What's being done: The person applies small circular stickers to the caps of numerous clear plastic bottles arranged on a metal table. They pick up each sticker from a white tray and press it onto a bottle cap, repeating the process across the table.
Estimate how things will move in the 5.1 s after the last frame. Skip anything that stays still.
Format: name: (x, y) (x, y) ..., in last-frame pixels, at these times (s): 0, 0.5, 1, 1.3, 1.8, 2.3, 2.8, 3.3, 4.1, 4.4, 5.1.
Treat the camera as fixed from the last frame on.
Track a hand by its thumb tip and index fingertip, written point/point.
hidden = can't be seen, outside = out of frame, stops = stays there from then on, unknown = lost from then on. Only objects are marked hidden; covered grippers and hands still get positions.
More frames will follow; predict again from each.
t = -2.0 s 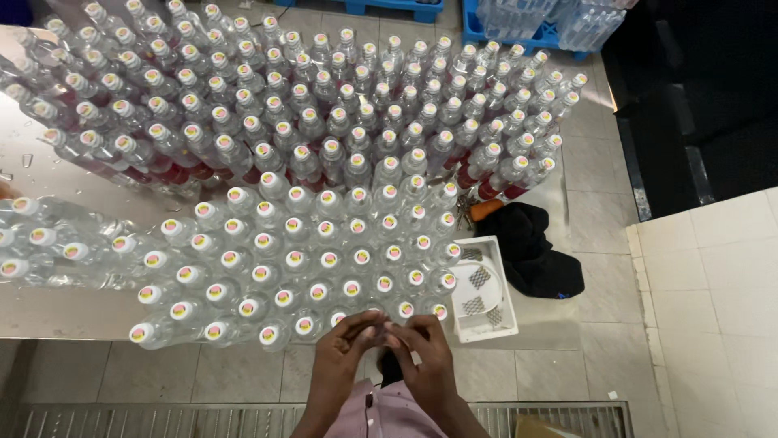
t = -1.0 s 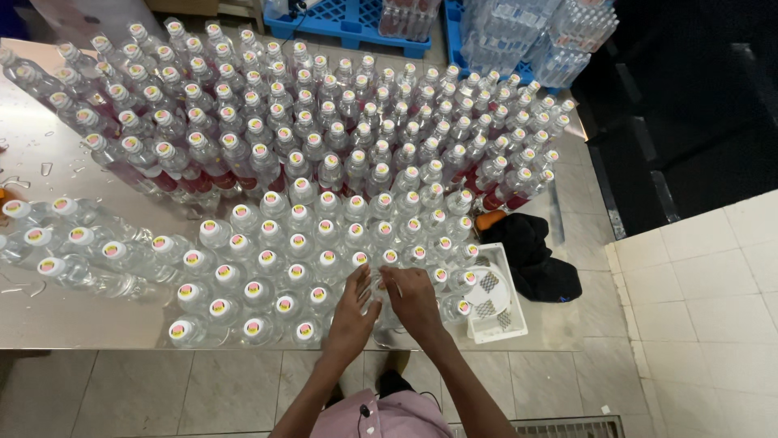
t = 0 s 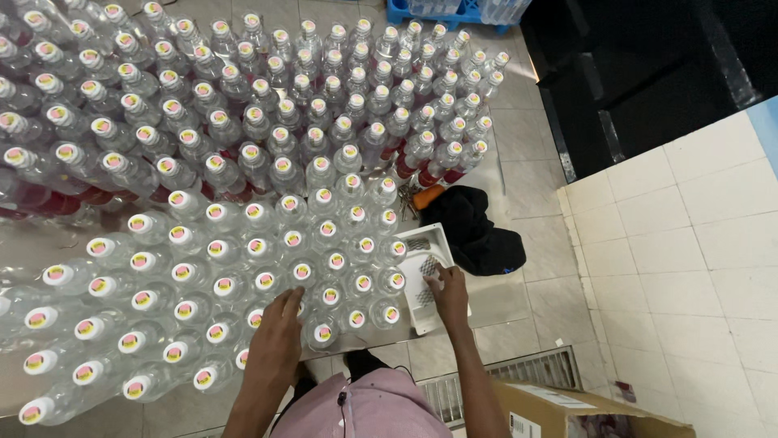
clear plastic cap sleeve: (434, 273) (441, 272) (380, 316) (324, 359) (276, 375) (279, 355) (292, 346) hidden hidden hidden hidden
clear plastic cap sleeve: hidden hidden hidden hidden hidden hidden hidden (431, 294) (422, 304) (360, 355) (235, 389)
left hand: (296, 333)/(302, 297) (287, 329)/(276, 302) (377, 355)/(369, 310) (313, 372)/(322, 354) (272, 402)/(267, 378) (290, 374)/(267, 335) (296, 364)/(293, 328) (299, 362)/(295, 332) (399, 374)/(385, 349) (368, 374)/(365, 355) (244, 410)/(228, 386)
right hand: (425, 281)/(434, 266) (446, 274)/(443, 269) (383, 333)/(385, 319) (331, 376)/(333, 360) (289, 375)/(294, 359) (294, 356)/(287, 344) (303, 365)/(301, 344) (427, 301)/(434, 285) (429, 322)/(423, 305) (377, 379)/(365, 359) (245, 388)/(240, 372)

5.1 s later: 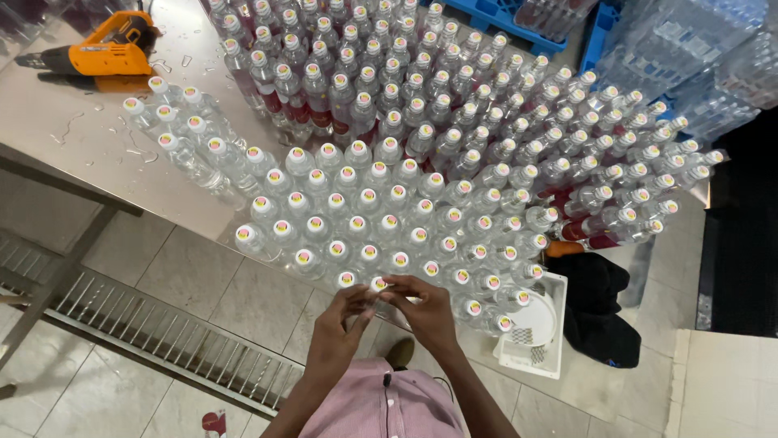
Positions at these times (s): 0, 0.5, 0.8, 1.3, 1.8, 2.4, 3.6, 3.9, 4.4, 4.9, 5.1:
clear plastic cap sleeve: (374, 298) (369, 282) (377, 284) hidden hidden hidden hidden hidden hidden hidden hidden
clear plastic cap sleeve: hidden hidden hidden hidden (524, 332) (581, 318) (396, 252) (402, 253) (399, 257) (410, 255) (410, 255)
left hand: (374, 318)/(369, 294) (371, 305)/(367, 272) (377, 305)/(385, 273) (365, 315)/(389, 282) (376, 301)/(386, 278) (380, 300)/(380, 267) (398, 273)/(394, 234) (394, 274)/(405, 234) (375, 300)/(388, 259) (373, 303)/(391, 264) (369, 302)/(388, 264)
right hand: (383, 302)/(384, 288) (382, 286)/(377, 274) (388, 297)/(382, 291) (528, 306)/(525, 301) (519, 338)/(532, 339) (581, 331)/(597, 327) (407, 263)/(395, 247) (403, 273)/(399, 252) (404, 278)/(394, 258) (580, 319)/(581, 306) (581, 339)/(582, 328)

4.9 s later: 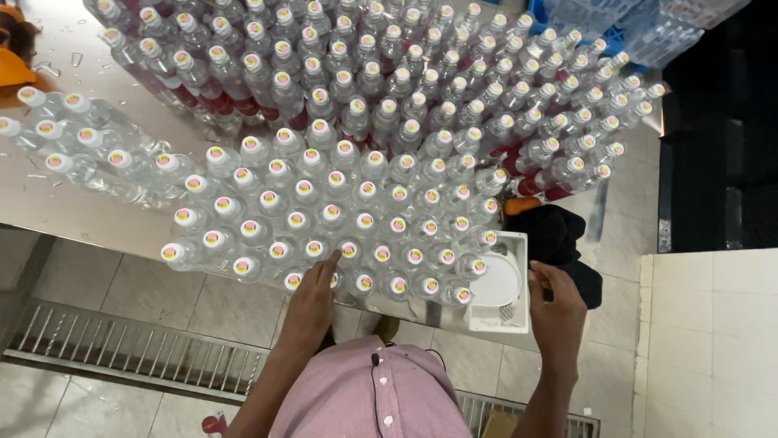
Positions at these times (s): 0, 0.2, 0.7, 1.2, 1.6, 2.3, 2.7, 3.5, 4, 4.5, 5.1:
clear plastic cap sleeve: hidden hidden hidden hidden (500, 245) (426, 281) (363, 305) (357, 209) (369, 217) stops
left hand: (329, 301)/(341, 259) (325, 300)/(338, 259) (340, 295)/(337, 260) (343, 304)/(323, 270) (329, 316)/(305, 280) (420, 300)/(411, 264) (358, 328)/(354, 298) (348, 232)/(345, 199) (366, 239)/(372, 199) (366, 236)/(381, 204) (367, 233)/(380, 203)
right hand: (535, 286)/(535, 272) (540, 303)/(541, 291) (514, 276)/(511, 267) (497, 249)/(496, 257) (501, 247)/(500, 241) (435, 289)/(437, 280) (366, 319)/(372, 302) (371, 210)/(365, 201) (376, 232)/(373, 221) (378, 235)/(374, 222) (391, 255)/(373, 227)

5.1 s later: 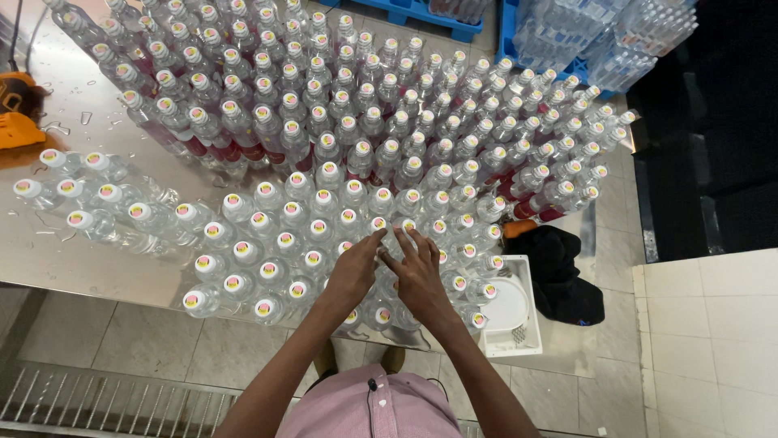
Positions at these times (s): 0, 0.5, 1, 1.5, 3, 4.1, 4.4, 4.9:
clear plastic cap sleeve: hidden hidden hidden (520, 335) (433, 303) (370, 214) (407, 216) hidden
left hand: (376, 267)/(387, 237) (375, 273)/(388, 241) (377, 277)/(379, 239) (382, 296)/(372, 262) (429, 310)/(421, 295) (370, 236)/(378, 201) (378, 241)/(387, 213) (373, 243)/(385, 220)
right hand: (400, 287)/(382, 261) (462, 274)/(448, 261) (529, 341)/(532, 332) (512, 343)/(520, 341) (431, 312)/(444, 293) (379, 234)/(373, 220) (421, 241)/(420, 225) (519, 289)/(520, 285)

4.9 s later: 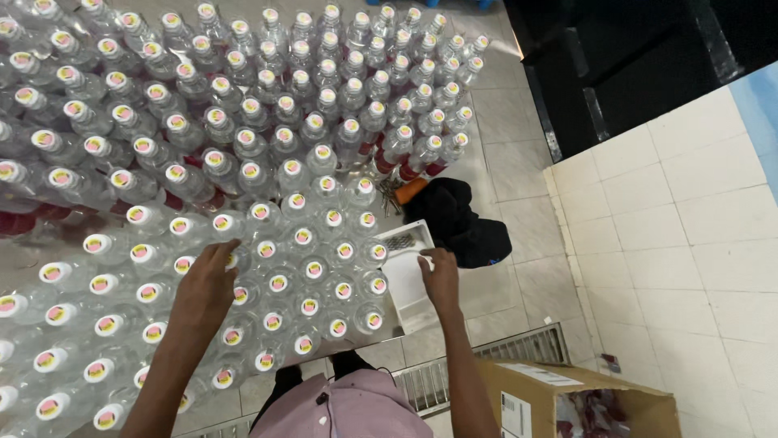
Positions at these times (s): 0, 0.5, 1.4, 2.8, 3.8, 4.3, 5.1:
clear plastic cap sleeve: hidden hidden (355, 274) (209, 205) (204, 225) (172, 262) (149, 206)
clear plastic cap sleeve: hidden hidden hidden (176, 266) (177, 256) (168, 275) (144, 247)
left hand: (236, 279)/(241, 248) (212, 299)/(190, 265) (317, 313)/(313, 289) (177, 269)/(180, 239) (191, 252)/(199, 236) (188, 265)/(190, 274) (158, 245)/(155, 222)
right hand: (419, 261)/(420, 257) (404, 246)/(408, 243) (359, 291)/(369, 269) (224, 208)/(215, 203) (240, 235)/(214, 212) (176, 297)/(172, 253) (175, 217)/(155, 199)

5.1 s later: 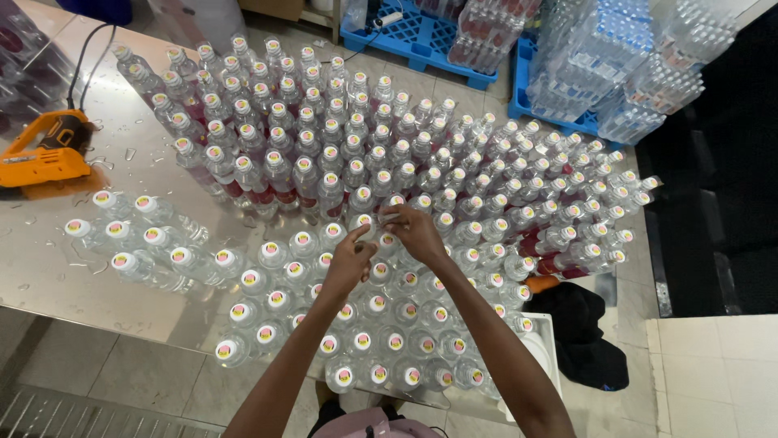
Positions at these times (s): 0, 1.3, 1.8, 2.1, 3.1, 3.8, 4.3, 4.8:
clear plastic cap sleeve: (379, 223) (382, 236) (386, 239) hidden hidden hidden hidden hidden
clear plastic cap sleeve: (362, 249) hidden (354, 260) (373, 264) (378, 260) hidden hidden hidden
left hand: (376, 252)/(372, 235) (382, 261)/(379, 245) (351, 271)/(364, 248) (370, 267)/(369, 245) (374, 279)/(372, 251) (376, 281)/(390, 261) (376, 286)/(382, 264) (381, 291)/(379, 259)
right hand: (389, 236)/(382, 219) (390, 257)/(382, 236) (381, 256)/(379, 233) (375, 277)/(380, 253) (386, 266)/(378, 251) (473, 301)/(470, 292) (549, 368)/(549, 363) (513, 335)/(522, 331)

